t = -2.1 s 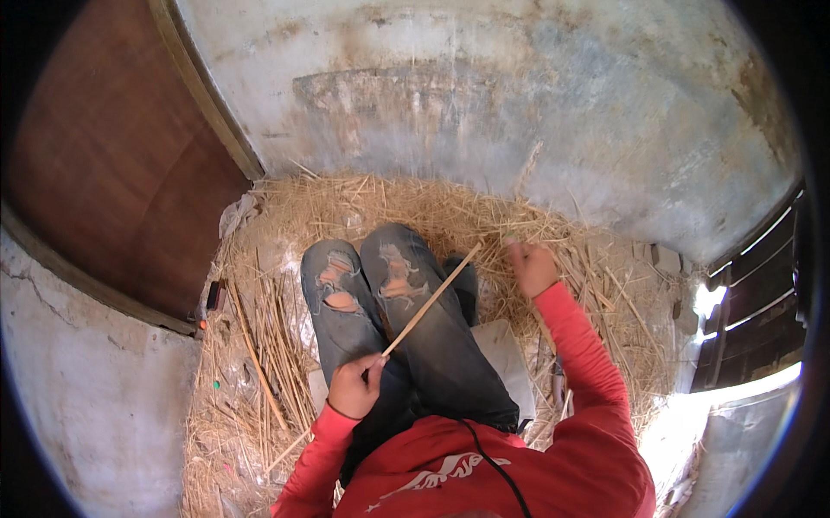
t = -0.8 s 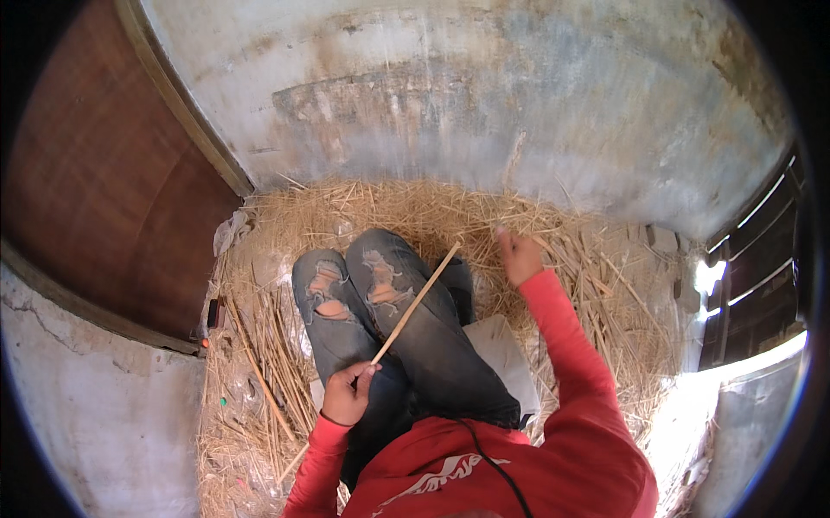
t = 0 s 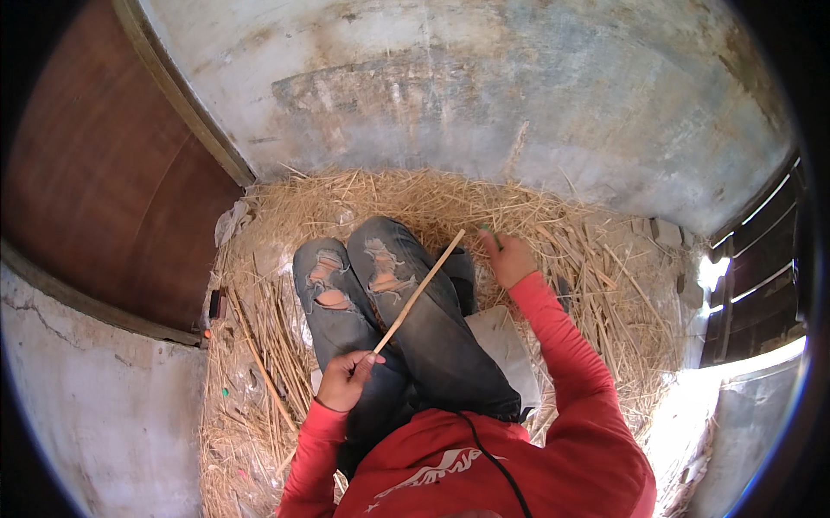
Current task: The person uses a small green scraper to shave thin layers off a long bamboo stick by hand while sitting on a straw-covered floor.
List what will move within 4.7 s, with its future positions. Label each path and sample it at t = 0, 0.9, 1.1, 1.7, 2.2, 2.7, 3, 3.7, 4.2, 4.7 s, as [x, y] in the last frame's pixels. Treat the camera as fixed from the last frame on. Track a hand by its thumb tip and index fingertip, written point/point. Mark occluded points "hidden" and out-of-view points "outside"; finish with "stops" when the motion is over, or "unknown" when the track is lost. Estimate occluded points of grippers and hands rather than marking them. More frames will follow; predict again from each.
small green utility knife: [497, 241] [492, 230] [491, 228] [449, 286] [440, 288] [449, 259] [442, 266] [463, 263] [442, 263] [509, 187]
left hand: [374, 358]/[382, 363] [389, 342]/[400, 354] [386, 348]/[397, 360] [384, 349]/[395, 364] [384, 343]/[397, 361] stops
right hand: [469, 247]/[482, 257] [476, 230]/[493, 240] [484, 236]/[496, 243] [449, 283]/[465, 282] [440, 281]/[460, 285] [440, 274]/[460, 279] [434, 279]/[456, 281] [453, 274]/[469, 282] [440, 270]/[460, 269] [501, 199]/[509, 208]

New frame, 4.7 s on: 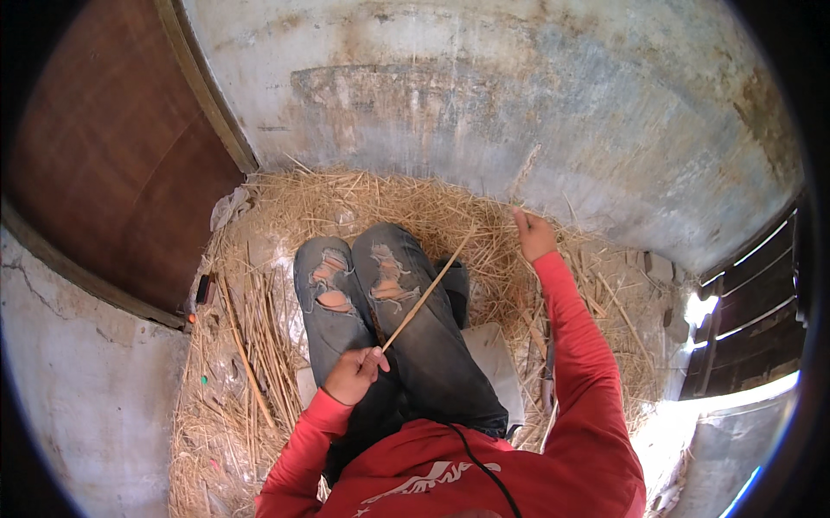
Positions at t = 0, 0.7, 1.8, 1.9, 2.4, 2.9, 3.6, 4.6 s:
small green utility knife: [517, 210] [522, 228] [472, 269] [458, 281] [478, 258] [457, 268] [487, 248] [463, 319]
left hand: [380, 350]/[385, 373] [380, 354]/[382, 371] [380, 356]/[380, 367] [381, 355]/[381, 367] [381, 353]/[380, 369] [380, 356]/[376, 368] [390, 349]/[386, 359] [395, 344]/[394, 358]
right hand: [508, 220]/[514, 230] [507, 235]/[511, 244] [444, 275]/[461, 274] [434, 290]/[451, 286] [481, 261]/[479, 257] [461, 268]/[463, 276] [485, 255]/[480, 264] [458, 297]/[464, 325]

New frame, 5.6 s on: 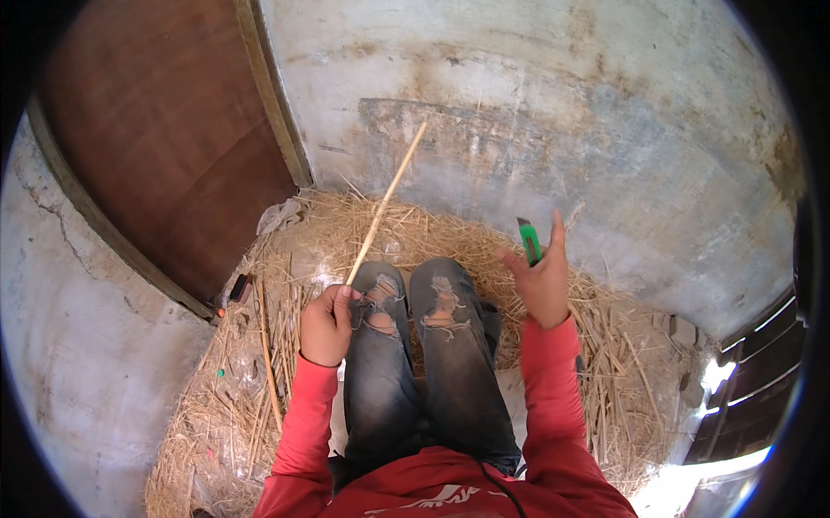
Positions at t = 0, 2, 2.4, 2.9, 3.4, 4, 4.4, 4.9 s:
long thin bamboo stick: [362, 254] [450, 354] [441, 362] stops
small green utility knife: [530, 243] [492, 328] [518, 312] [506, 320] [495, 318] [494, 324] [494, 328] [512, 318]
left hand: [345, 288]/[354, 299] [441, 365]/[434, 373] [433, 370]/[426, 380] [432, 370]/[427, 390] [430, 366]/[430, 390] [428, 369]/[427, 393] [429, 371]/[425, 390] [425, 375]/[419, 385]
right hand: [502, 253]/[523, 236] [484, 334]/[496, 345] [511, 316]/[518, 323] [509, 322]/[514, 324] [481, 335]/[496, 341] [530, 289]/[536, 301] [504, 322]/[514, 330] [524, 303]/[531, 311]

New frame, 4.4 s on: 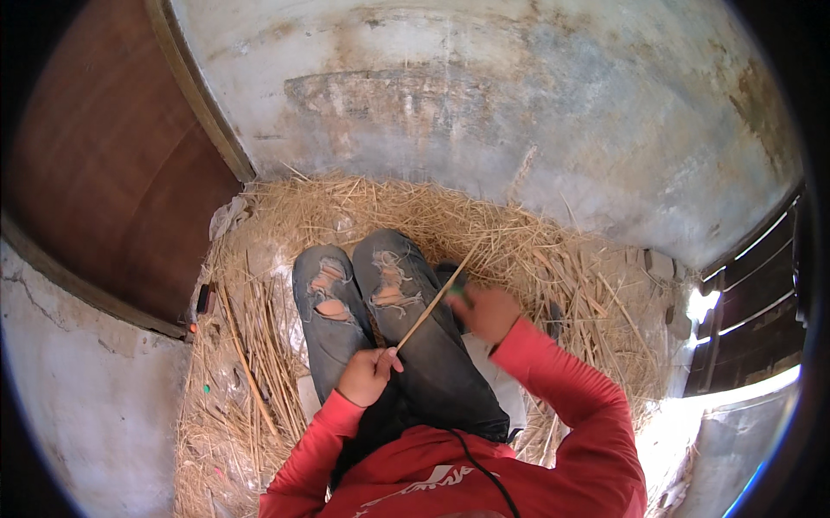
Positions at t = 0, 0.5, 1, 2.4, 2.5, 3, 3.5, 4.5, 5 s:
small green utility knife: [456, 291] [474, 278] [491, 265] [463, 289] [476, 281] [456, 303] [465, 290] [473, 287] [495, 266]
left hand: [396, 349]/[397, 369] [392, 354]/[389, 365] [397, 353]/[390, 359] [397, 349]/[400, 364] [396, 353]/[399, 359] [390, 363]/[392, 350] [380, 365]/[380, 356] stops
right hand: [465, 284]/[479, 291] [484, 261]/[494, 267] [475, 263]/[490, 274] [435, 298]/[445, 297] [444, 287]/[454, 288] [454, 306]/[464, 313] [469, 290]/[476, 294] [451, 282]/[466, 289] [467, 264]/[475, 275]

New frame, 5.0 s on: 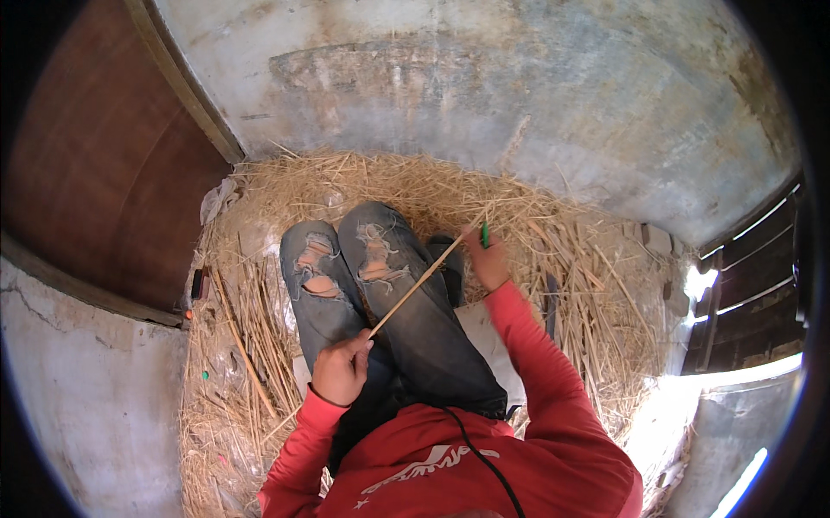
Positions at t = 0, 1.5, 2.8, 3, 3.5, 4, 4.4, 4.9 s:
small green utility knife: [485, 237] hidden [459, 246] [475, 233] [508, 205] hidden hidden hidden
right hand: [456, 235]/[465, 246] [501, 203]/[501, 217] [453, 247]/[466, 262] [461, 239]/[468, 251] [495, 213]/[498, 228] [487, 225]/[488, 238] [511, 208]/[509, 221] [469, 239]/[477, 245]

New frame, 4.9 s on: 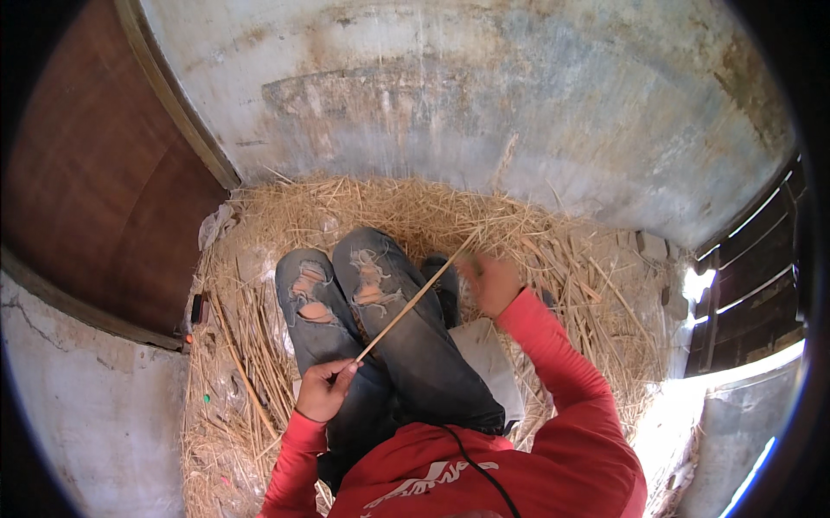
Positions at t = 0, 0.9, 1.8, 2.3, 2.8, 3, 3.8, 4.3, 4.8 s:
long thin bamboo stick: [377, 339] [374, 343] [371, 344] [369, 346] [247, 335] [94, 328] [441, 284] [439, 281] [430, 278]
small green utility knife: hidden [456, 277] [442, 296] [447, 288] [493, 249] [450, 270] [504, 229] [462, 249] [426, 321]
left hand: [354, 367]/[359, 366] [352, 373]/[348, 367] [348, 376]/[351, 371] [345, 377]/[341, 369] [245, 344]/[249, 338] [72, 347]/[75, 322] [332, 347]/[328, 320] [396, 349]/[410, 341] [399, 344]/[402, 337]
right hand: [459, 260]/[469, 265] [456, 273]/[464, 280] [436, 292]/[449, 294] [450, 272]/[464, 280] [472, 246]/[475, 264] [422, 278]/[428, 284] [503, 200]/[484, 202] [467, 254]/[459, 260] [421, 330]/[438, 326]

